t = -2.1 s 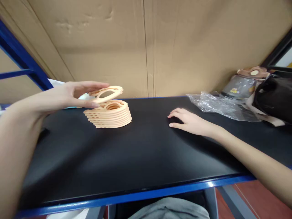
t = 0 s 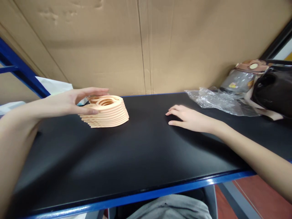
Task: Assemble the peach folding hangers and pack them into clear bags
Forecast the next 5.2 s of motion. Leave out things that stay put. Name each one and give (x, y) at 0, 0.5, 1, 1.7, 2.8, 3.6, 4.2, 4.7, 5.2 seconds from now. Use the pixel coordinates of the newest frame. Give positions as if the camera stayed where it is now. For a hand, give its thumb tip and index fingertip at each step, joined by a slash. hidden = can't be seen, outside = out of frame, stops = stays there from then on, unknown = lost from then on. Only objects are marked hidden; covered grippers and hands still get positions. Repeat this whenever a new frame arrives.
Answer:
clear plastic bag: (221, 102) (221, 102) (221, 102) (221, 102) (221, 102) (200, 96) (182, 117) (184, 128) (185, 131)
left hand: (102, 110)/(106, 92) (98, 102)/(101, 86) (134, 109)/(141, 103) (160, 128)/(159, 116) (158, 129)/(156, 116) (156, 126)/(154, 107) (146, 114)/(148, 106) (145, 117)/(142, 121) (140, 117)/(143, 121)
right hand: (170, 123)/(166, 117) (170, 123)/(166, 117) (169, 124)/(165, 117) (170, 123)/(165, 117) (186, 110)/(185, 102) (194, 91)/(191, 91) (175, 130)/(170, 134) (164, 160)/(169, 157) (161, 171)/(171, 167)

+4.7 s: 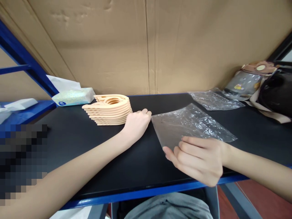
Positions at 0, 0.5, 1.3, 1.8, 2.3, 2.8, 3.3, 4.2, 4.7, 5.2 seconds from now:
clear plastic bag: (189, 128) (190, 130) (182, 128) (185, 132) (179, 134) (181, 131) (179, 134) (174, 134) (173, 132) (171, 133)
left hand: (149, 116)/(146, 120) (144, 116)/(147, 119) (164, 134)/(157, 116) (164, 154)/(159, 114) unknown
right hand: (169, 158)/(173, 156) (166, 168)/(176, 165) (183, 108)/(180, 108) (185, 121)/(188, 125) (182, 113)/(186, 117) (192, 108)/(197, 114) (183, 143)/(171, 127) (181, 155)/(163, 128) (188, 144)/(171, 124) (193, 140)/(178, 123)

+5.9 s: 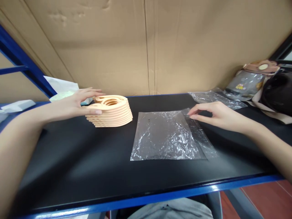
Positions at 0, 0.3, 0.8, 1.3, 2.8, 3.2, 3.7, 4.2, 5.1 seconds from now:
peach folding hanger: (107, 103) (107, 102) (150, 120) (165, 132) (203, 117) (185, 123) (179, 124) (164, 122) (158, 121)
left hand: (104, 111)/(104, 95) (103, 110)/(101, 93) (152, 138)/(139, 105) (170, 151)/(155, 118) (152, 139)/(150, 118) (153, 140)/(151, 118) (153, 142)/(150, 120) unknown
right hand: (192, 118)/(190, 117) (192, 118)/(190, 117) (188, 129)/(182, 106) (172, 151)/(162, 121) (205, 123)/(195, 105) (187, 134)/(178, 110) (194, 130)/(184, 109) (179, 125)/(175, 108) (177, 126)/(171, 115)

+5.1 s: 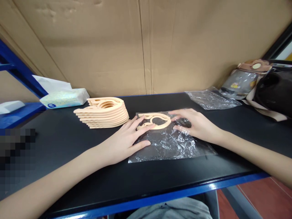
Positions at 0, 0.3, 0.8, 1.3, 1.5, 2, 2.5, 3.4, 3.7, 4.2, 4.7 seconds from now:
peach folding hanger: (101, 105) (101, 105) (101, 105) (101, 105) (101, 105) (101, 105) (101, 105) (154, 127) (163, 133) (166, 134) (166, 130)
left hand: (149, 142)/(154, 125) (152, 142)/(150, 117) (151, 134)/(149, 118) (150, 133)/(153, 121) (150, 133)/(154, 119) (134, 119)/(137, 94) (99, 115)/(100, 94) (156, 145)/(146, 112) (164, 152)/(156, 118) (158, 154)/(159, 118) (155, 142)/(156, 116)
right hand: (174, 126)/(168, 114) (174, 123)/(170, 109) (174, 125)/(168, 110) (176, 126)/(168, 112) (176, 127)/(167, 112) (182, 128)/(173, 111) (182, 131)/(173, 111) (182, 123)/(174, 120) (176, 133)/(188, 136) (177, 132)/(189, 135) (179, 130)/(189, 134)

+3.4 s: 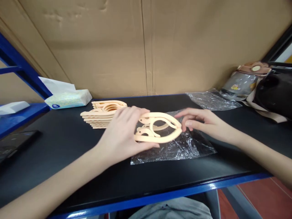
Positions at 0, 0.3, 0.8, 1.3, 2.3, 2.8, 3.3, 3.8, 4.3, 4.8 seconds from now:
peach folding hanger: (156, 128) (165, 133) (168, 134) (167, 130) (206, 112) (190, 132) (179, 138) (165, 143) (162, 144) (158, 145)
left hand: (158, 145)/(148, 113) (166, 152)/(158, 118) (160, 154)/(161, 118) (157, 142)/(158, 117) (139, 131)/(148, 132) (132, 131)/(147, 133) (135, 129)/(145, 131) (136, 130)/(144, 131) (145, 154)/(151, 133) (146, 156)/(151, 132)
right hand: (183, 124)/(176, 121) (177, 134)/(189, 137) (179, 132)/(190, 135) (181, 130)/(190, 135) (204, 120)/(199, 104) (198, 143)/(183, 119) (192, 149)/(181, 126) (184, 151)/(169, 120) (184, 145)/(170, 119) (179, 144)/(169, 120)

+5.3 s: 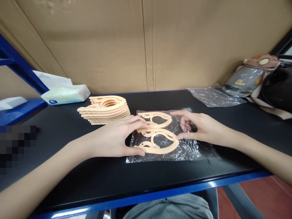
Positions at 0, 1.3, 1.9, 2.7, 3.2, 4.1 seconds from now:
peach folding hanger: (104, 103) (104, 103) (104, 103) (104, 104) (107, 101) (164, 131)
left hand: (146, 152)/(150, 128) (146, 153)/(148, 130) (146, 154)/(148, 129) (107, 110)/(106, 97) (115, 111)/(109, 92) (165, 152)/(157, 113)
right hand: (179, 138)/(169, 115) (177, 135)/(170, 116) (177, 135)/(170, 116) (187, 112)/(184, 101) (187, 112)/(184, 103) (181, 129)/(183, 137)

